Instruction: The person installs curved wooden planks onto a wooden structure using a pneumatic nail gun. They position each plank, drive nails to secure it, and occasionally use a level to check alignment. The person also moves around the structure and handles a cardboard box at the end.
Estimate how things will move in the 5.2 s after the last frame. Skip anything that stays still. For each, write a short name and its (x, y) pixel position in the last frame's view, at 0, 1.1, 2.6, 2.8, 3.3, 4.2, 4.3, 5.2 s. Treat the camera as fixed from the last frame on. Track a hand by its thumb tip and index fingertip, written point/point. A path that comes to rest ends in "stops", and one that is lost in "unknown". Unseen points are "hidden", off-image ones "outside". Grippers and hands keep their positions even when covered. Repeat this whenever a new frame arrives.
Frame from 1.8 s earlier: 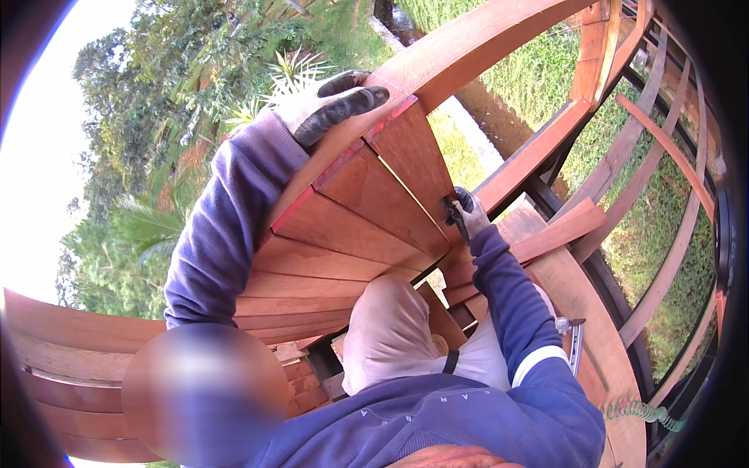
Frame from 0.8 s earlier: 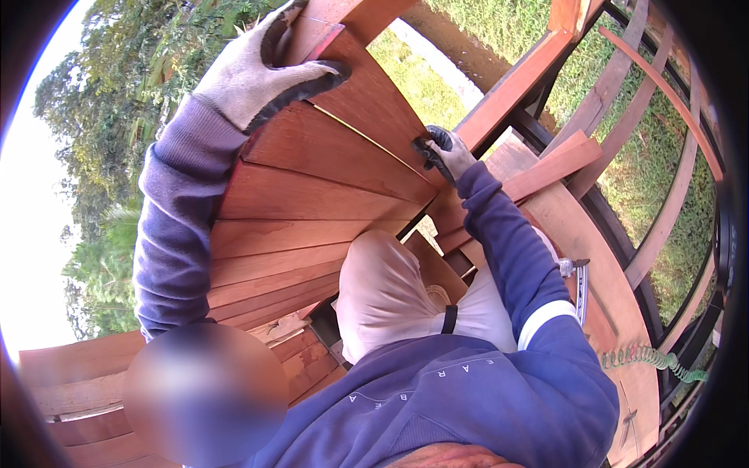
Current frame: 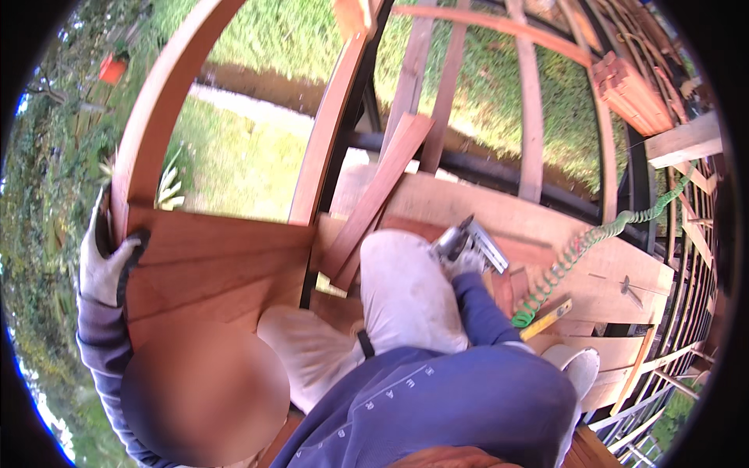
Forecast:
tapered reddish wooden plank: (220, 234) (180, 261) (177, 275) (177, 275) (177, 275) (205, 212) (205, 213) (212, 209)
silver and red pneumatic nail gun: (468, 243) (275, 268) (164, 291) (163, 296) (152, 336) (289, 237) (309, 224) (440, 242)
green coiled air hose: (585, 243) outside outside outside outside (547, 429) (556, 408) (613, 363)
left hand: (132, 236)/(111, 190) (151, 230)/(113, 189) (128, 214)/(138, 184) (119, 213)/(124, 190) (302, 286)/(293, 271) (257, 234)/(250, 224) (257, 231)/(250, 221) (276, 190)/(269, 181)
right hand: (441, 253)/(470, 232) (369, 234)/(364, 207) (299, 227)/(295, 184) (298, 226)/(297, 180) (292, 220)/(290, 181) (363, 197)/(383, 160) (374, 197)/(395, 160) (445, 219)/(452, 207)

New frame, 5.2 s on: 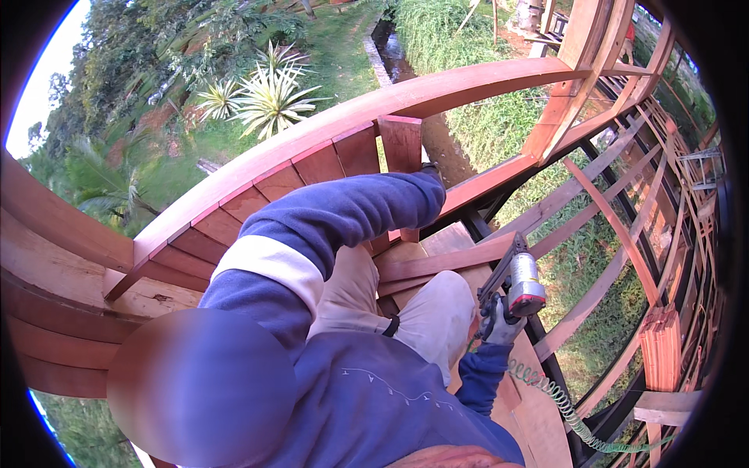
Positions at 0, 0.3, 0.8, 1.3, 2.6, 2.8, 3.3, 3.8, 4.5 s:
tapered reddish wooden plank: (404, 161) (397, 154) (400, 153) (395, 148) (394, 162) stops
silver and red pneumatic nail gun: (517, 281) (509, 273) (476, 248) (456, 240) (402, 230) (409, 228) (442, 179) (419, 179) (417, 177)
green coiled air hose: (564, 405) (561, 400) (559, 401) (555, 393) (543, 361) (545, 357) (548, 363) (540, 366) (534, 360)
left hand: (434, 193)/(434, 185) (441, 182)/(439, 173) (405, 182)/(402, 175) (403, 179)/(403, 173) (378, 142)/(370, 89) (379, 140)/(371, 89) (379, 139)/(373, 88) (378, 138)/(370, 89) (381, 136)/(380, 89)
right hand: (500, 298)/(509, 295) (482, 298)/(503, 290) (463, 280)/(477, 271) (446, 275)/(458, 262) (410, 259)/(418, 228) (419, 254)/(427, 223) (429, 194)/(434, 186) (406, 196)/(413, 186) (405, 194)/(411, 184)

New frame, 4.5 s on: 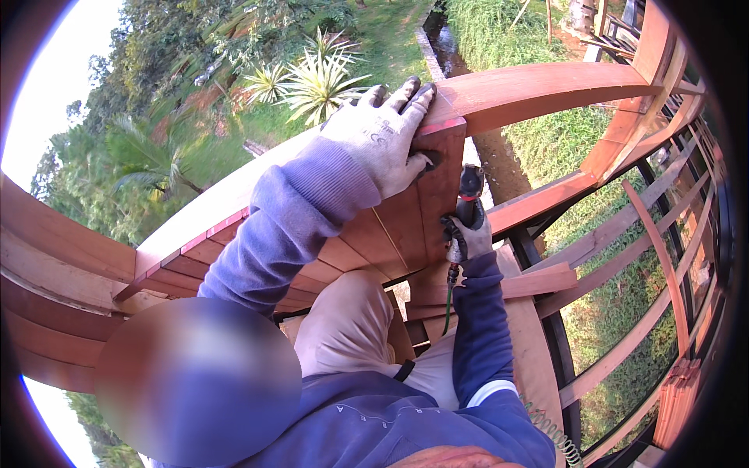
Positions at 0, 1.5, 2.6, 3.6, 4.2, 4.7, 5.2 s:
silver and red pneumatic nail gun: (467, 197) (466, 197) (513, 232) (488, 232) (487, 224) (490, 217) (498, 200)
green coiled air hose: (555, 435) (556, 436) (560, 424) (551, 409) (550, 408) (548, 417) (557, 439)
left hand: (422, 153)/(423, 85) (425, 158)/(424, 87) (415, 152)/(413, 78) (414, 152)/(411, 82) (421, 157)/(410, 84) (423, 142)/(410, 82) (428, 122)/(414, 80)
right hand: (451, 217)/(459, 204) (450, 217)/(459, 201) (495, 262)/(515, 248) (482, 256)/(480, 238) (481, 252)/(474, 235) (468, 253)/(492, 229) (506, 228)/(485, 223)

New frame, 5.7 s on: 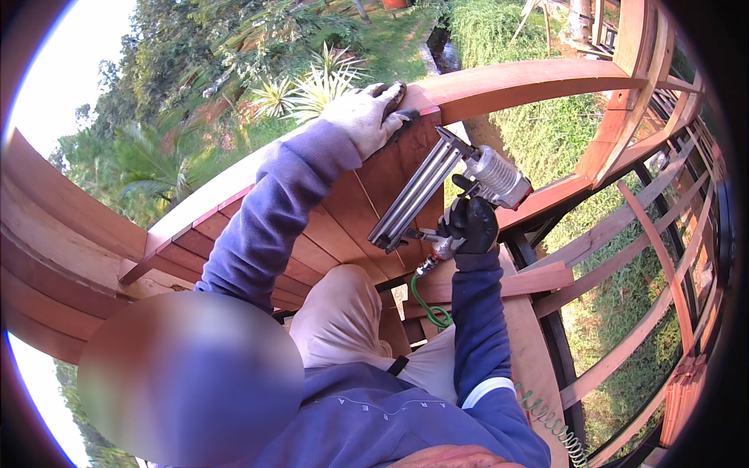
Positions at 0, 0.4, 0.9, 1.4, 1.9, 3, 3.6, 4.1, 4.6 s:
silver and red pneumatic nail gun: (466, 181) (480, 196) (447, 207) (451, 203) (501, 211) (447, 280) (447, 276) (448, 276) (453, 276)
green coiled air hose: (555, 424) (554, 428) (547, 418) (544, 414) (559, 438) (572, 391) (572, 388) (573, 393) (575, 394)
left hand: (404, 118)/(397, 85) (402, 116)/(397, 84) (413, 116)/(400, 93) (393, 84)/(393, 88) (406, 131)/(397, 83) (387, 148)/(412, 83) (382, 133)/(402, 87) (384, 134)/(402, 87) (390, 140)/(397, 85)
right hand: (484, 200)/(465, 212) (471, 230)/(461, 229) (430, 240)/(442, 224) (435, 239)/(460, 214) (492, 235)/(496, 221) (446, 294)/(443, 289) (448, 295)/(449, 294) (450, 294)/(450, 291) (456, 289)/(456, 285)

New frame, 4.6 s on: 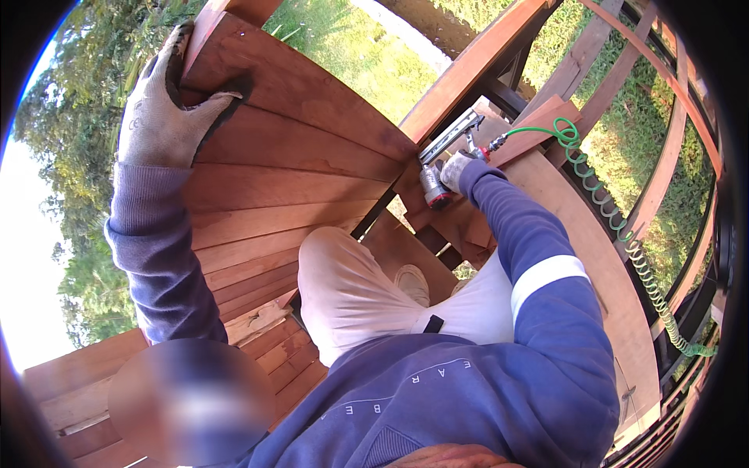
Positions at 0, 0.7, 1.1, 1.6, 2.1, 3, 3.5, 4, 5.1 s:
silver and red pneumatic nail gun: (444, 161) (466, 153) (557, 211) (563, 278) (564, 285) stops
green coiled air hose: (630, 243) (632, 262) (660, 337) (659, 330) (625, 311) stops
left hand: (226, 90)/(190, 30) (175, 75)/(161, 41) (188, 72)/(208, 63) (206, 53)/(217, 54) (207, 64)/(221, 62) (159, 224)/(162, 228) (193, 229)/(202, 230) (257, 63)/(256, 64) (392, 298)/(394, 251)
right hand: (453, 176)/(452, 171) (465, 158)/(462, 150) (555, 229)/(572, 204) (549, 281)/(555, 270) (537, 274)/(573, 253) outside/(537, 459) outside outside outside

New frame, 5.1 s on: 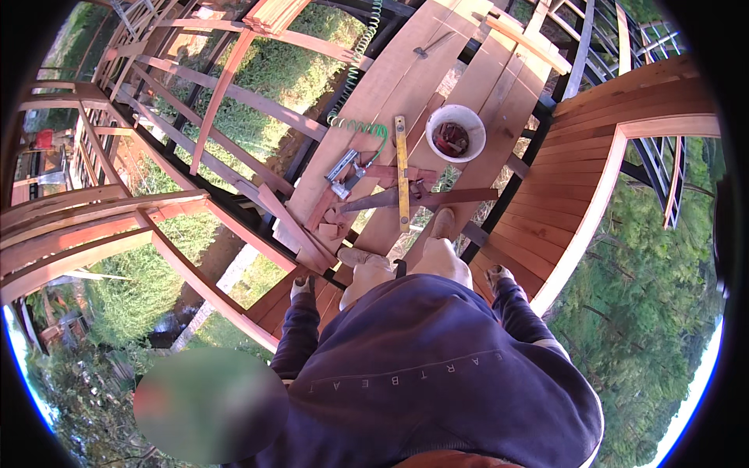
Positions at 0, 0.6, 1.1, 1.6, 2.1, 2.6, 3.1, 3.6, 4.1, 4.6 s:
yellow spirit level: (403, 173) (401, 169) (431, 156) (459, 143) (468, 158) (468, 158) (451, 143) (439, 161) (454, 149) (456, 145)
hand saw with reddish handle: (386, 199) (386, 199) (386, 199) (386, 199) (389, 202) (452, 169) (479, 160) (465, 169) stops
left hand: (310, 278)/(304, 278) (378, 276)/(369, 268) (382, 279)/(374, 273) (386, 280)/(377, 275) (379, 280)/(371, 275) (412, 240)/(402, 234) (448, 187)/(449, 185) (423, 217)/(421, 212) (436, 191)/(437, 185) (387, 235)/(385, 234)
right hand: (486, 271)/(489, 272) (399, 212)/(414, 200) (430, 214)/(445, 199) (449, 176)/(462, 163) (414, 194)/(425, 188) (492, 209)/(496, 204) (496, 180)/(498, 179) (473, 201)/(477, 199) (452, 237)/(450, 240) (478, 276)/(478, 279)

